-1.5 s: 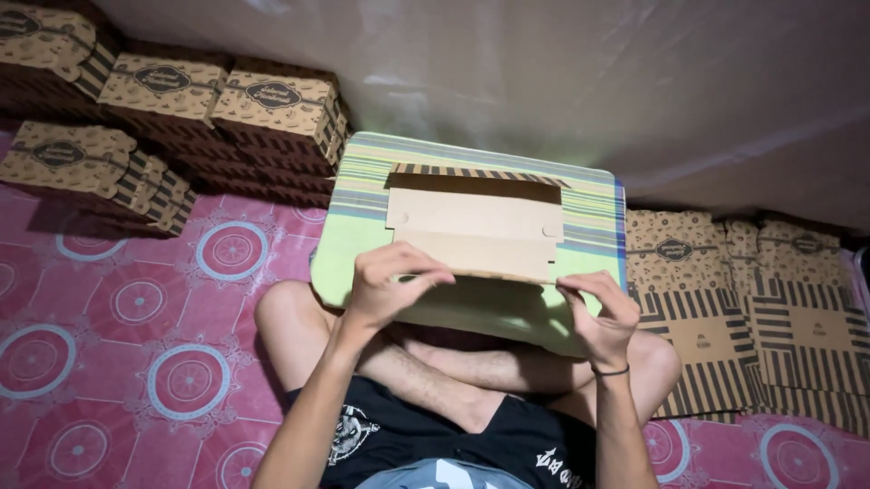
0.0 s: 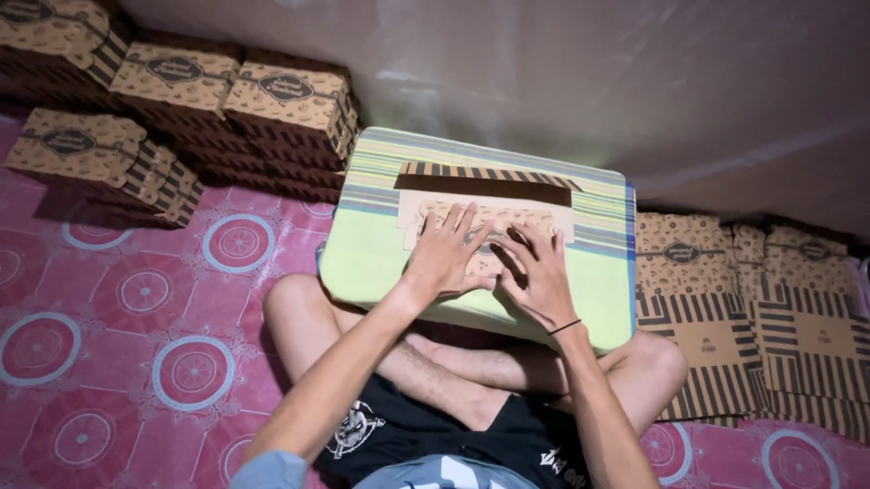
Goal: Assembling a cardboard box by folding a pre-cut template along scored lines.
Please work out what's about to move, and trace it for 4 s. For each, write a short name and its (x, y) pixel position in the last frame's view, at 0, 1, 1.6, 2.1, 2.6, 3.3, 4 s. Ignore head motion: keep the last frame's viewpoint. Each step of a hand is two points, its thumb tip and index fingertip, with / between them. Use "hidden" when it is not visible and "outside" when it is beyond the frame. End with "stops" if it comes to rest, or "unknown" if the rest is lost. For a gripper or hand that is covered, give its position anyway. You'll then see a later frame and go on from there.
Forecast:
left hand: (495, 288)/(492, 224) (509, 250)/(516, 257) (467, 249)/(465, 250) (451, 245)/(450, 247) (474, 250)/(472, 243) (497, 247)/(503, 258) (463, 251)/(470, 250)
right hand: (503, 271)/(498, 238) (530, 258)/(516, 259) (551, 259)/(541, 262) (568, 261)/(556, 263) (555, 266)/(544, 269) (519, 262)/(513, 258) (559, 264)/(548, 265)

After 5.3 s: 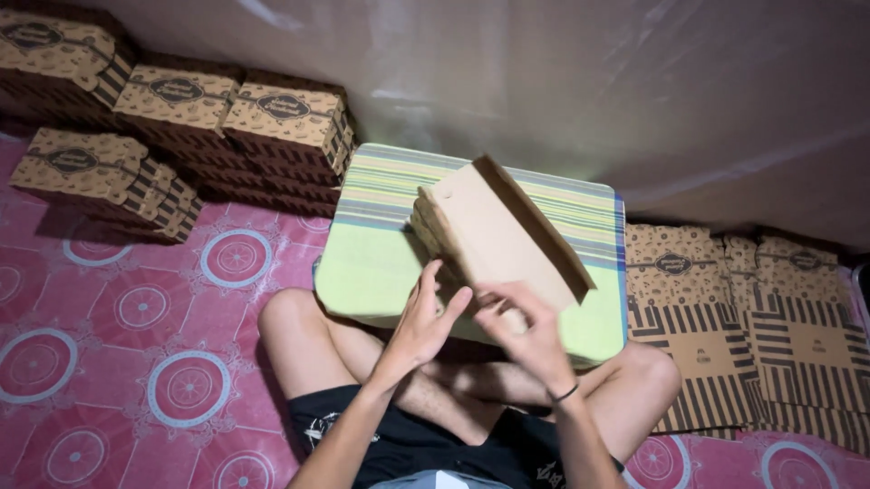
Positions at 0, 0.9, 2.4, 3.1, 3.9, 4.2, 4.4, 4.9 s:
printed brown cardboard box template: (500, 244) (491, 252) (471, 255) (470, 247) (469, 240) stops
left hand: (467, 287)/(442, 265) (360, 197)/(337, 176) (472, 302)/(467, 299) (481, 306)/(477, 288) (507, 317)/(503, 284) (504, 331)/(505, 289) (506, 334)/(501, 290) (511, 302)/(502, 284)
right hand: (475, 317)/(479, 289) (564, 335)/(573, 295) (576, 351)/(565, 318) (552, 348)/(551, 317) (525, 306)/(522, 280) (509, 324)/(508, 288) (520, 334)/(519, 296) (552, 325)/(550, 301)

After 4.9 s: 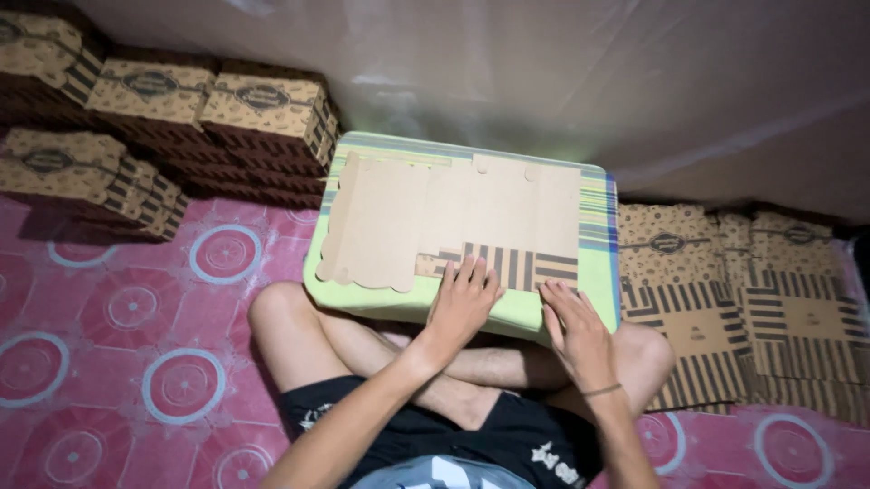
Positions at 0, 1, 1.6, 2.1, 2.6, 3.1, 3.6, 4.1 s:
printed brown cardboard box template: (454, 224) (440, 213) (431, 216) (425, 211) (430, 217) (448, 219) (458, 236) (465, 235)
left hand: (502, 286)/(493, 269) (494, 248)/(496, 258) (505, 253)/(514, 266) (524, 257)/(534, 272) (515, 268)/(527, 277) (502, 256)/(511, 265) (501, 257)/(505, 265) (502, 249)/(512, 261)
right hand: (543, 308)/(540, 284) (555, 276)/(546, 265) (555, 269)/(550, 273) (557, 265)/(550, 273) (554, 275)/(541, 281) (539, 270)/(528, 267) (567, 274)/(556, 271) (539, 273)/(524, 265)

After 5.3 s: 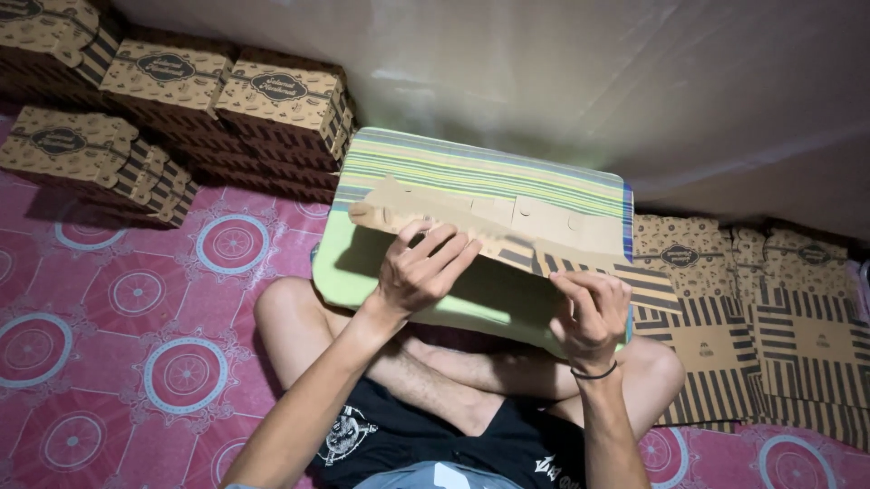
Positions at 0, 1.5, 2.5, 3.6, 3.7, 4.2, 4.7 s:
printed brown cardboard box template: (506, 242) (528, 245) (542, 247) (539, 248) (544, 248) (534, 249) (541, 244)
left hand: (469, 240)/(478, 240) (481, 247)/(481, 252) (423, 244)/(430, 244) (434, 240)/(447, 250) (433, 239)/(441, 251) (443, 249)/(455, 261) (421, 238)/(429, 242)
right hand: (565, 284)/(552, 276) (546, 295)/(551, 268) (537, 256)/(512, 258) (514, 256)/(495, 267) (513, 254)/(495, 268) (506, 259)/(485, 268) (509, 250)/(490, 261)

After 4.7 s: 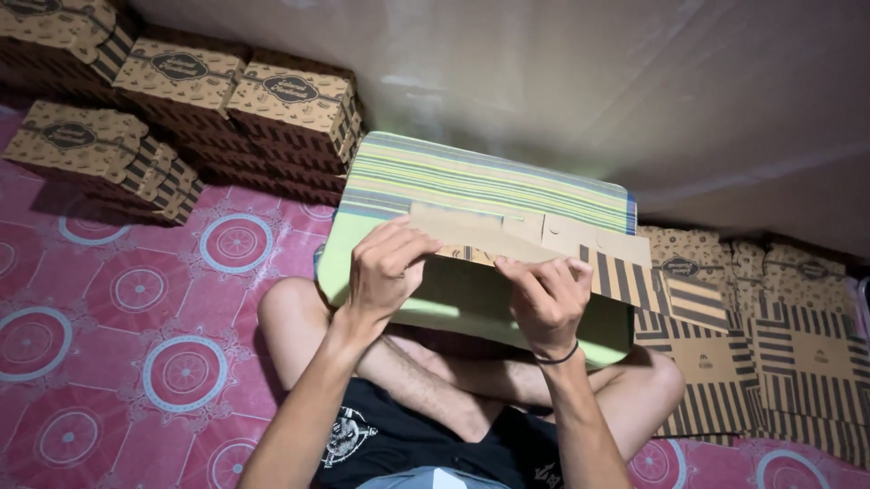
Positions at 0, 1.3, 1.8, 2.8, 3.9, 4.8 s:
printed brown cardboard box template: (551, 250) (477, 240) (458, 238) (545, 263) (546, 260) (565, 269)
left hand: (431, 240)/(439, 245) (430, 244)/(451, 250) (475, 258)/(500, 264) (470, 290)/(474, 296) (481, 311)/(491, 309) (442, 266)/(438, 269)
right hand: (519, 255)/(500, 265) (569, 277)/(552, 274) (575, 281)/(567, 283) (551, 351)/(575, 340) (528, 288)/(509, 291) (538, 279)/(516, 283)

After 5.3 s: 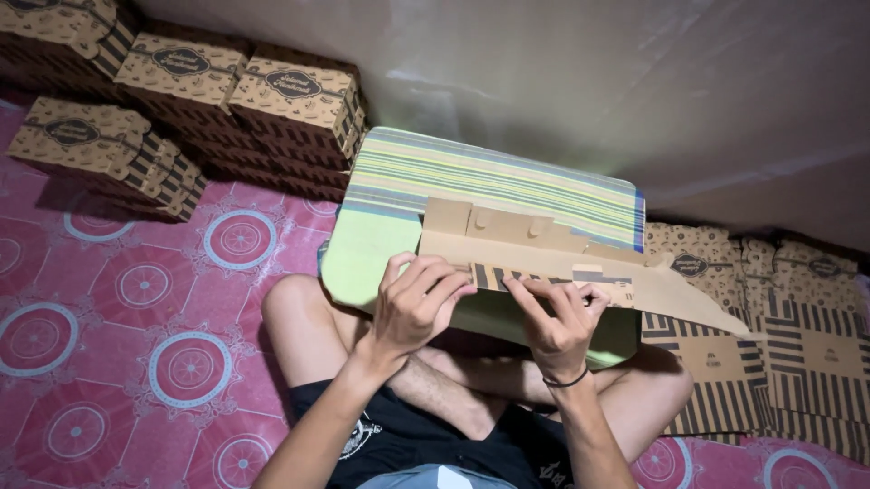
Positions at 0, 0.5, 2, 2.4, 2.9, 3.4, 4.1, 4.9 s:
printed brown cardboard box template: (560, 261) (558, 257) (495, 244) (481, 248) (484, 246) (460, 236) (454, 240) (454, 243)
left hand: (476, 281)/(468, 280) (471, 270)/(462, 268) (464, 252)/(477, 255) (498, 268)/(507, 277) (526, 283)/(517, 282) (507, 265)/(504, 259) (525, 258)/(531, 266) (546, 278)/(539, 275)
right hand: (528, 281)/(503, 282) (538, 278)/(526, 279) (545, 274)/(558, 260) (545, 282)/(530, 283) (544, 285)/(526, 284) (565, 270)/(544, 273) (577, 279)/(579, 278) (608, 285)/(597, 292)

